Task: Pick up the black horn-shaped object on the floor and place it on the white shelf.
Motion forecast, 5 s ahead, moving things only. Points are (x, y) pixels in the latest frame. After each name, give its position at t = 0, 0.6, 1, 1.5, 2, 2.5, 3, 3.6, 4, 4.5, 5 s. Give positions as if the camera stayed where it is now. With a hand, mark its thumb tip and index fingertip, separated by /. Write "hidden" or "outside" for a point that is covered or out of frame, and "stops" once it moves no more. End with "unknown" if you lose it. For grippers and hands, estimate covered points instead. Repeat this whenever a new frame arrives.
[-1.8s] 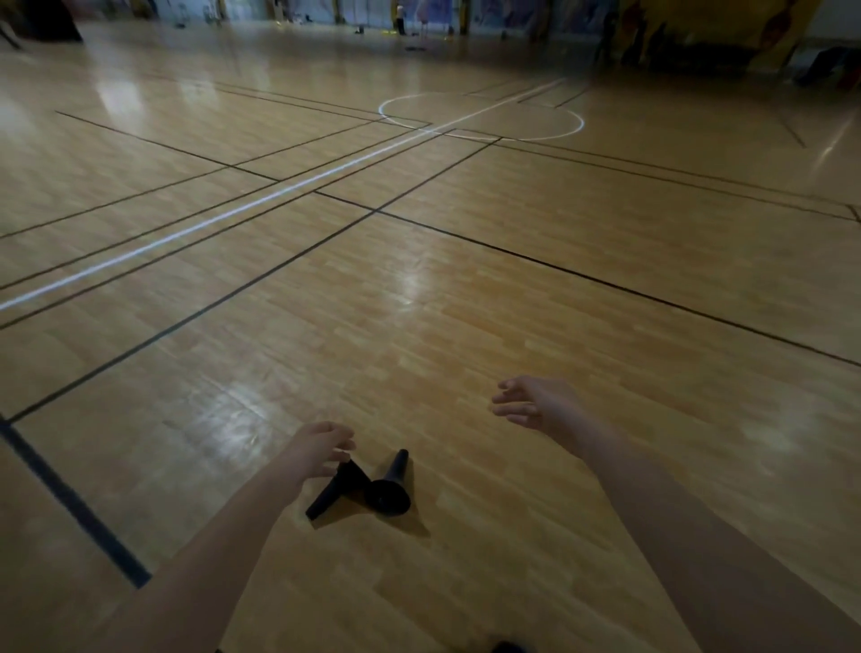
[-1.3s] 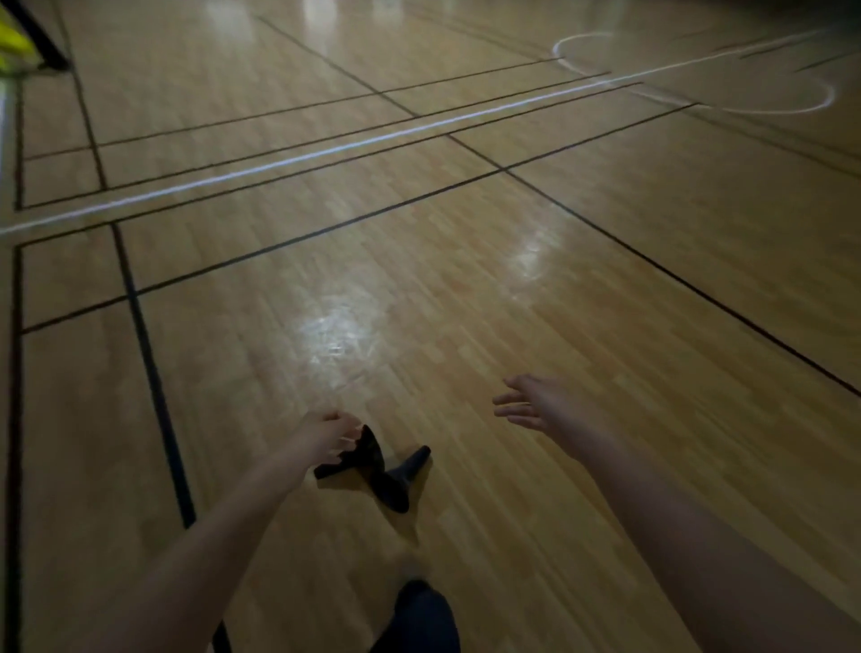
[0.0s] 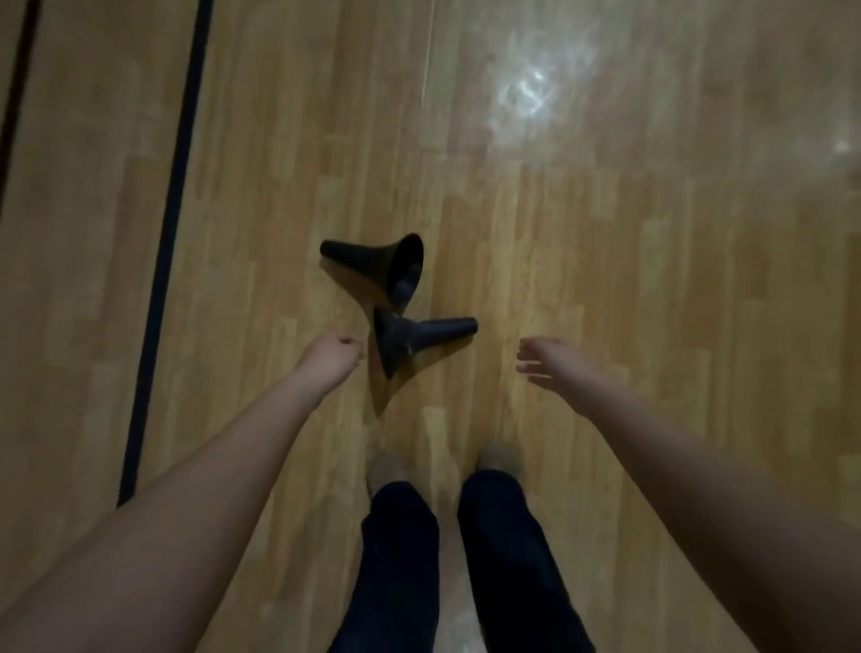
black horn-shaped cone with scuff marks: (414, 337) (417, 333) (419, 349) (337, 346) hidden hidden hidden hidden hidden hidden hidden
left hand: (357, 339)/(366, 341) (392, 335)/(382, 322) (378, 349)/(375, 340) (120, 381)/(140, 334) unknown
right hand: (524, 344)/(519, 347) (468, 333)/(471, 326) (482, 340)/(494, 327) (549, 270)/(536, 286) unknown

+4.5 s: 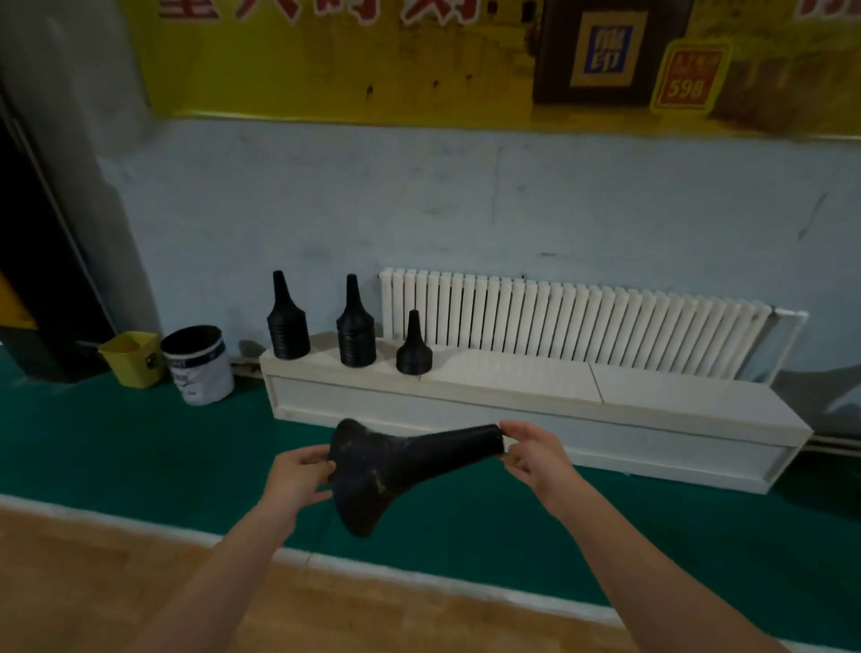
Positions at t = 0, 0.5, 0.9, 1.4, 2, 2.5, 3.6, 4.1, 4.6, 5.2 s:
black horn-shaped cone with scuff marks: (398, 462) (420, 337) (410, 288) (425, 277) (421, 291) (414, 315) (416, 283) hidden hidden hidden
left hand: (332, 465)/(335, 452) (375, 339)/(378, 334) (377, 296)/(377, 295) (397, 288)/(400, 288) (404, 310)/(404, 316) (400, 331)/(399, 328) (452, 266)/(454, 266) (541, 314)/(539, 316) (642, 439)/(638, 451) outside
right hand: (513, 459)/(500, 425) (484, 343)/(478, 327) (461, 287)/(459, 282) (463, 270)/(459, 266) (441, 272)/(435, 264) (428, 293)/(422, 287) (483, 269)/(477, 269) (554, 337)/(553, 337) (588, 506)/(590, 501) outside

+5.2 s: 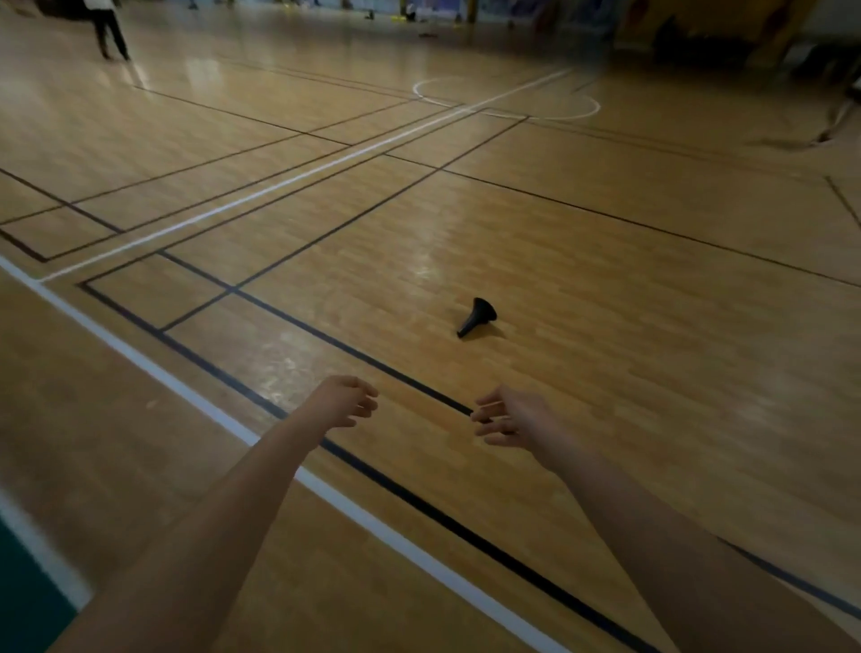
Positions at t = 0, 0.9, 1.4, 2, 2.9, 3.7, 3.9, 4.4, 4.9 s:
black horn-shaped cone: (478, 315) (478, 315) (478, 315) (478, 315) (477, 316) (482, 235) (477, 200) (464, 158) (453, 162)
left hand: (362, 393)/(377, 398) (493, 244)/(499, 249) (488, 210)/(492, 215) (482, 227)/(487, 228) (461, 327)/(457, 335) (456, 241)/(454, 255) (450, 208)/(447, 218) (437, 165)/(434, 174) (450, 176)/(434, 184)
right hand: (488, 396)/(478, 405) (575, 226)/(565, 233) (552, 190)/(544, 197) (518, 206)/(516, 214) (485, 307)/(485, 303) (499, 224)/(492, 222) (496, 189)/(488, 186) (488, 151)/(475, 146) (464, 160)/(446, 155)

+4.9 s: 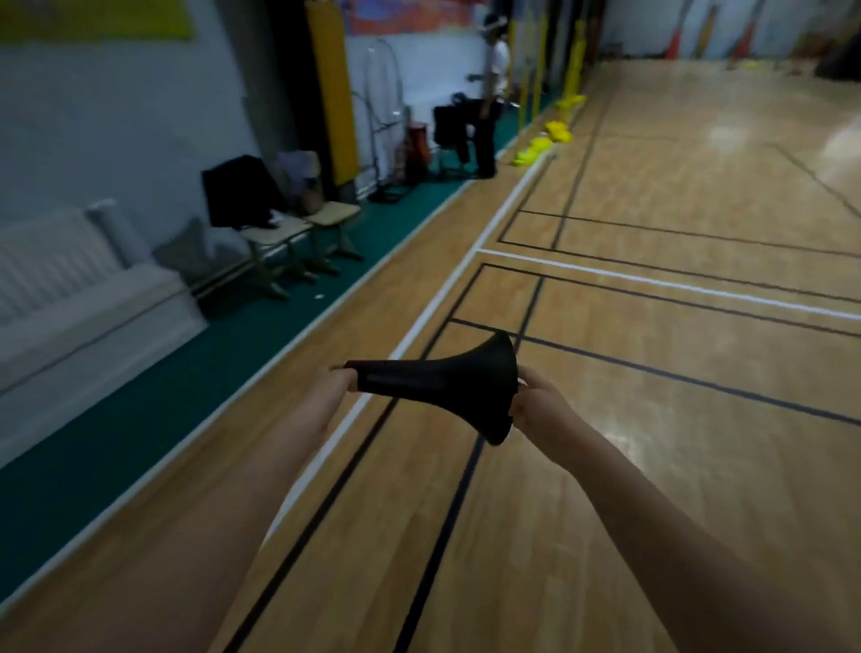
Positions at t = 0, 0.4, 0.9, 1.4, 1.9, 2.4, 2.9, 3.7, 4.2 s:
black horn-shaped cone: (452, 384) (160, 418) outside outside outside outside outside outside outside
left hand: (355, 384)/(354, 373) (33, 454)/(36, 448) outside outside outside outside outside outside outside
right hand: (510, 409)/(494, 369) (220, 394)/(214, 374) outside outside outside outside outside outside outside

